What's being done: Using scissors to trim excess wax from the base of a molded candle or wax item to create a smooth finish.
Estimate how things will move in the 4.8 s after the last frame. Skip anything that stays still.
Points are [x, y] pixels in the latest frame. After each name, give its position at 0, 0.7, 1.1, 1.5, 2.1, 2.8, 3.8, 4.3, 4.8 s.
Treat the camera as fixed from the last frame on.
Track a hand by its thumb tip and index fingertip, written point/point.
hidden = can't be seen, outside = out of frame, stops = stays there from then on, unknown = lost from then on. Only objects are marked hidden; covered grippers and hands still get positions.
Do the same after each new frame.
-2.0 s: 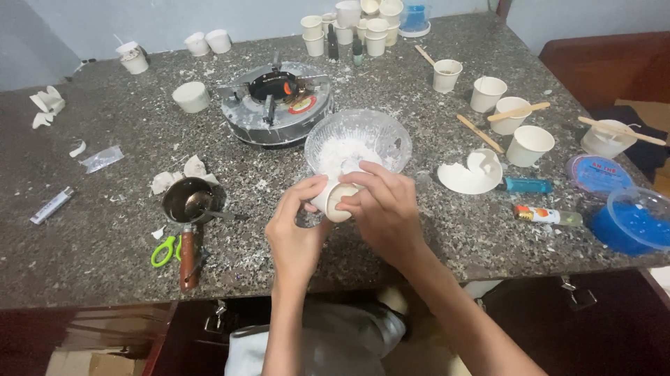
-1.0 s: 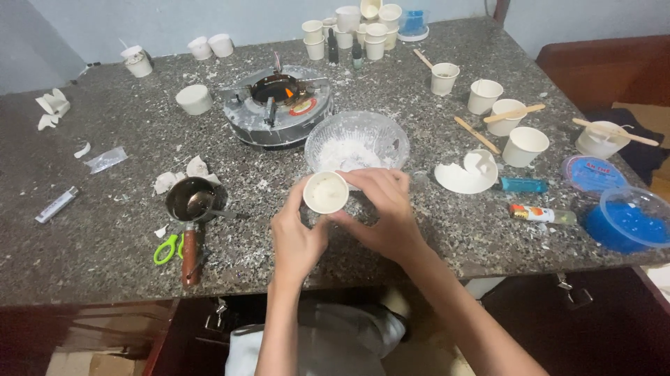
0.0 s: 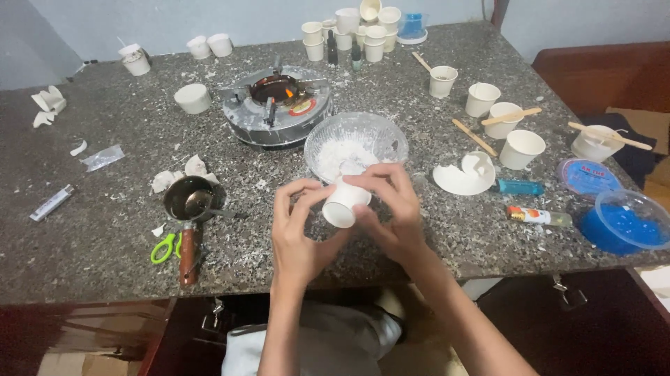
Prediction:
white paper cup mold: [344, 205] [337, 191] [327, 199] [319, 193] [311, 187] [325, 200] [300, 186] [296, 189] [295, 190]
green-handled scissors: [170, 244] [170, 244] [170, 244] [170, 244] [170, 244] [170, 244] [170, 244] [170, 244] [155, 253]
left hand: [350, 218]/[332, 188] [329, 219]/[318, 175] [340, 211]/[317, 174] [332, 206]/[313, 172] [322, 205]/[299, 174] [333, 217]/[323, 185] [314, 199]/[300, 178] [309, 201]/[295, 179] [309, 201]/[294, 179]
right hand: [356, 206]/[347, 179] [343, 208]/[342, 173] [328, 222]/[329, 196] [331, 208]/[319, 188] [540, 217]/[537, 193] [482, 194]/[484, 175] [195, 257]/[188, 251] [187, 256]/[181, 259] [175, 255]/[176, 252]

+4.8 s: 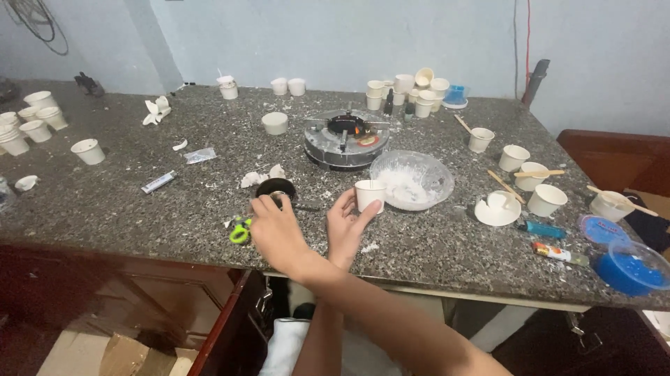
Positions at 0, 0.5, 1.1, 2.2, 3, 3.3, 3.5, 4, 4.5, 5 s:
white paper cup mold: [370, 195] [375, 197] [381, 199] [370, 196] [365, 196] [360, 193] [356, 192] [358, 192] stops
green-handled scissors: [243, 230] [322, 143] [456, 179] [451, 202] [426, 207] [405, 223] [402, 223] [403, 227] [416, 218] [415, 230]
left hand: [382, 204]/[367, 188] [378, 204]/[366, 192] [396, 212]/[380, 191] [370, 196]/[370, 190] [371, 199]/[363, 187] [367, 198]/[355, 186] [367, 201]/[350, 185] [375, 205]/[348, 185] stops
right hand: [260, 234]/[262, 231] [340, 151]/[333, 156] [443, 202]/[441, 204] [465, 206]/[435, 224] [426, 223]/[440, 223] [416, 242]/[431, 236] [412, 243]/[429, 240] [414, 241]/[430, 247] [429, 231]/[440, 232] [425, 229]/[420, 217]

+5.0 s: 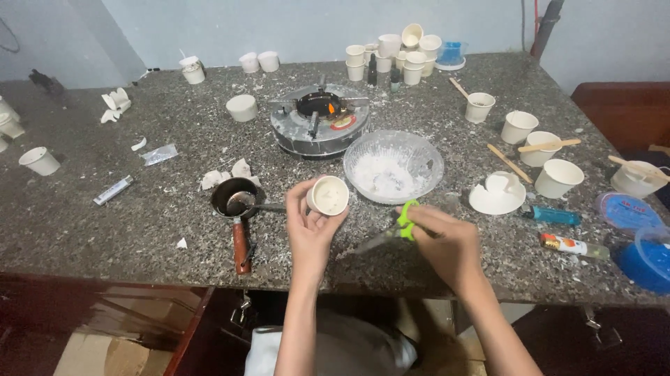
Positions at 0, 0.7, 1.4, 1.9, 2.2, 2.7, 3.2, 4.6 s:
white paper cup mold: [328, 196] [350, 212] [338, 203] [336, 207] [338, 205] [341, 221] [332, 228] [320, 229]
small round white candle: [329, 197] [351, 217] hidden hidden hidden [344, 228] [333, 231] [319, 229]
green-handled scissors: [397, 230] [388, 223] [386, 222] [388, 223] [388, 221] [383, 232] [381, 234] [382, 241]
left hand: [348, 211]/[312, 181] [367, 225]/[344, 198] [363, 223]/[335, 181] [360, 223]/[337, 193] [362, 222]/[339, 190] [354, 237]/[349, 201] [339, 240]/[342, 206] [296, 211]/[346, 223]
right hand: [409, 227]/[401, 216] [395, 242]/[417, 237] [399, 236]/[417, 245] [396, 237]/[419, 245] [393, 236]/[418, 245] [393, 238]/[411, 246] [389, 240]/[409, 247] [403, 238]/[413, 248]

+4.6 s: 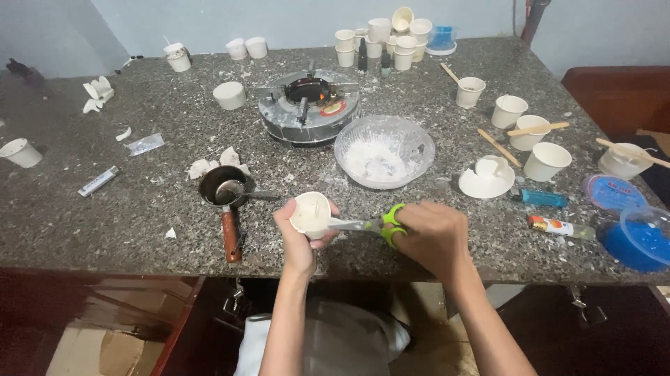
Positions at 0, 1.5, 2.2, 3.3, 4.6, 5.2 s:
white paper cup mold: [311, 215] [302, 199] [309, 171] [299, 181] [301, 174] [303, 179]
small round white candle: [310, 215] [297, 200] [306, 173] [295, 185] [297, 178] [301, 183]
green-handled scissors: [374, 226] [371, 211] [377, 207] [392, 204] stops
left hand: [287, 197]/[338, 209] [269, 194]/[313, 190] [283, 163]/[311, 151] [288, 178]/[298, 157] [266, 167]/[309, 169] [277, 165]/[307, 160]
right hand: [395, 222]/[405, 232] [402, 221]/[402, 225] [399, 207]/[401, 206] [305, 166]/[305, 172] [318, 173]/[312, 179] [309, 172]/[308, 182]

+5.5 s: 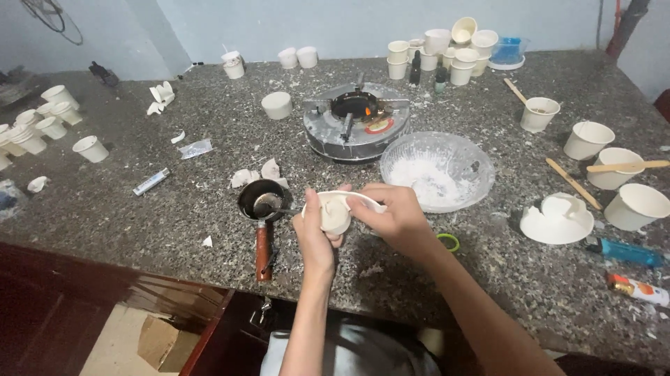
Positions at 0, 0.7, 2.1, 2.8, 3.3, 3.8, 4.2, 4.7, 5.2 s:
white paper cup mold: [339, 209] [351, 180] [356, 189] [355, 215] [354, 213] [353, 218] [358, 224] [355, 214] [353, 213]
small round white candle: [334, 214] [342, 184] [346, 189] [344, 197] [341, 196] [340, 202] [339, 205] [348, 198] [343, 204]
left hand: [309, 189]/[347, 192] [342, 195]/[327, 181] [349, 197]/[331, 176] [323, 193]/[345, 178] [324, 194]/[337, 190] [320, 195]/[345, 190] [322, 192]/[349, 199] [337, 197]/[343, 187] [326, 198]/[342, 181]
right hand: [351, 200]/[349, 217] [358, 186]/[361, 205] [356, 188]/[354, 192] [355, 192]/[358, 203] [354, 190]/[353, 197] [356, 192]/[353, 199] [356, 194]/[353, 202] [365, 187]/[362, 195] [361, 186]/[355, 195]

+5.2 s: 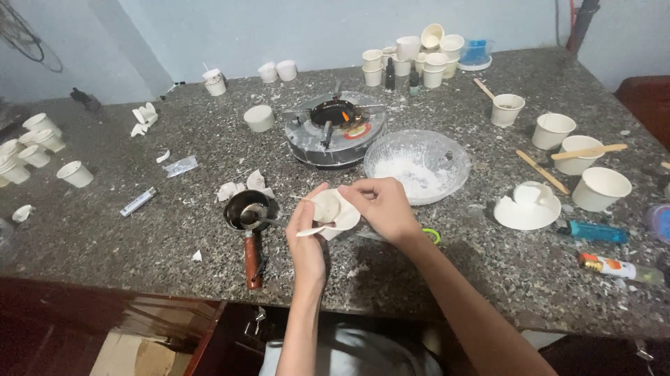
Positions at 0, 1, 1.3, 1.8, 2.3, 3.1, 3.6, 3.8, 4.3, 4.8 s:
white paper cup mold: [336, 215] [329, 207] [329, 207] [331, 204] [330, 211] [294, 175] [204, 191] [198, 198] [188, 196] [188, 196]
small round white candle: [326, 207] [317, 195] [315, 196] [322, 188] [321, 193] [350, 165] [336, 175] [336, 177] [323, 193] [320, 198]
left hand: [309, 202]/[323, 185] [338, 203]/[303, 181] [344, 205]/[300, 180] [323, 202]/[300, 176] [321, 199]/[303, 182] [289, 188]/[265, 167] [183, 186]/[174, 199] [170, 185]/[154, 184] [324, 215]/[305, 183] [335, 215]/[309, 184]
right hand: [341, 189]/[337, 197] [335, 191]/[332, 171] [330, 212]/[329, 189] [333, 194]/[339, 181] [326, 211]/[329, 194] [361, 173]/[359, 149] [351, 183]/[348, 159] [354, 185]/[352, 162] [340, 198]/[333, 182] [348, 192]/[342, 161]

